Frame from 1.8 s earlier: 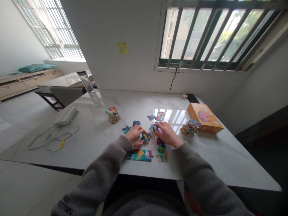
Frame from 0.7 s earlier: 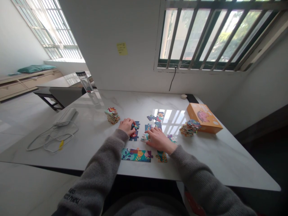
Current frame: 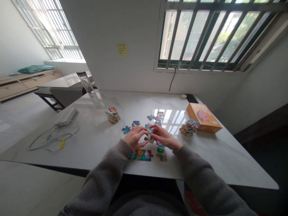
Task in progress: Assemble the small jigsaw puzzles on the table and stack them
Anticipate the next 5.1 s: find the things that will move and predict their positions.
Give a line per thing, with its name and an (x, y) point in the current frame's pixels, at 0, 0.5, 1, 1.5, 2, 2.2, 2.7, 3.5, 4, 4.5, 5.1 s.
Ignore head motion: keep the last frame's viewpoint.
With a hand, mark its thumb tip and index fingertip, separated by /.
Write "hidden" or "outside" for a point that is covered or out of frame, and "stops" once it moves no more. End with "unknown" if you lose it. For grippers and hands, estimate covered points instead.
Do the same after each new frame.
teal leaf-pattern puzzle strip: (137, 155) (129, 154) (127, 154) (127, 154) (127, 154) (127, 153) (127, 153) (127, 153) (127, 153) (127, 153) (119, 152)
white and teal puzzle piece: (150, 137) (154, 151) (154, 154) (153, 154) stops
left hand: (146, 141)/(148, 136) (152, 156)/(154, 150) (149, 159)/(152, 154) (151, 160)/(153, 156) (146, 160)/(149, 153) (146, 159)/(149, 153) (145, 159)/(149, 153) (144, 159)/(147, 150) (144, 159)/(147, 149) (144, 159)/(147, 150) (135, 157)/(139, 148)
right hand: (150, 135)/(148, 129) (160, 142)/(157, 139) (161, 158)/(158, 155) (161, 160)/(155, 155) (161, 160)/(156, 157) (161, 160)/(156, 157) (161, 160)/(157, 157) (156, 165)/(152, 163) (153, 159)/(150, 154) (154, 160)/(149, 150) (155, 162)/(151, 155)

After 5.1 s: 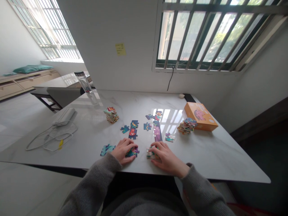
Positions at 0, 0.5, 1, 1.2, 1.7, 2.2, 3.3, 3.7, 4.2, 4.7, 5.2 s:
purple, white and green puzzle piece: (170, 137) (169, 139) (171, 137) (168, 139) (142, 153) stops
left hand: (134, 155)/(137, 147) (133, 155)/(137, 147) (134, 155)/(137, 147) (134, 155)/(138, 147) (134, 156)/(138, 147) (141, 159)/(143, 148) (133, 156)/(136, 150) (137, 158)/(141, 154) (139, 156)/(142, 154) (142, 157)/(146, 149) (121, 147)/(123, 140)
right hand: (154, 160)/(149, 153) (166, 141)/(162, 134) (171, 138)/(169, 133) (168, 137)/(164, 132) (145, 147)/(142, 142) (152, 160)/(146, 158) (152, 162)/(146, 155) stops

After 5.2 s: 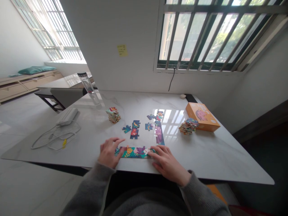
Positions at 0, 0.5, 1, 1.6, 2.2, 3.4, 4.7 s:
teal leaf-pattern puzzle strip: (122, 152) (121, 152) (127, 152) (133, 153) stops
purple and teal puzzle strip: (160, 139) (160, 138) (165, 139) (171, 138) stops
white and teal puzzle piece: (150, 152) (150, 153) (155, 154) (162, 154) (163, 154) stops
purple, white and green puzzle piece: (142, 152) (142, 152) (147, 153) (154, 153) stops
left hand: (123, 147)/(125, 140) (108, 153)/(108, 147) (114, 154)/(114, 148) (120, 157)/(121, 151) (120, 155)/(120, 148) (120, 152)/(120, 145) (126, 137)/(128, 135)
right hand: (155, 163)/(148, 155) (147, 158)/(149, 140) (152, 159)/(153, 142) (160, 158)/(159, 142) (160, 130)/(161, 125) (181, 164)/(176, 154) (162, 133)/(163, 125)

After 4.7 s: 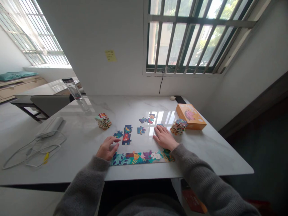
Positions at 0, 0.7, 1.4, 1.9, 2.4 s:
left hand: (118, 144)/(120, 141) (123, 142)/(124, 139) (118, 137)/(119, 132) (118, 138)/(118, 131) (116, 135)/(116, 130)
right hand: (154, 136)/(155, 128) (155, 135)/(155, 128) (155, 136)/(155, 128) (153, 137)/(151, 129) (139, 138)/(135, 133)

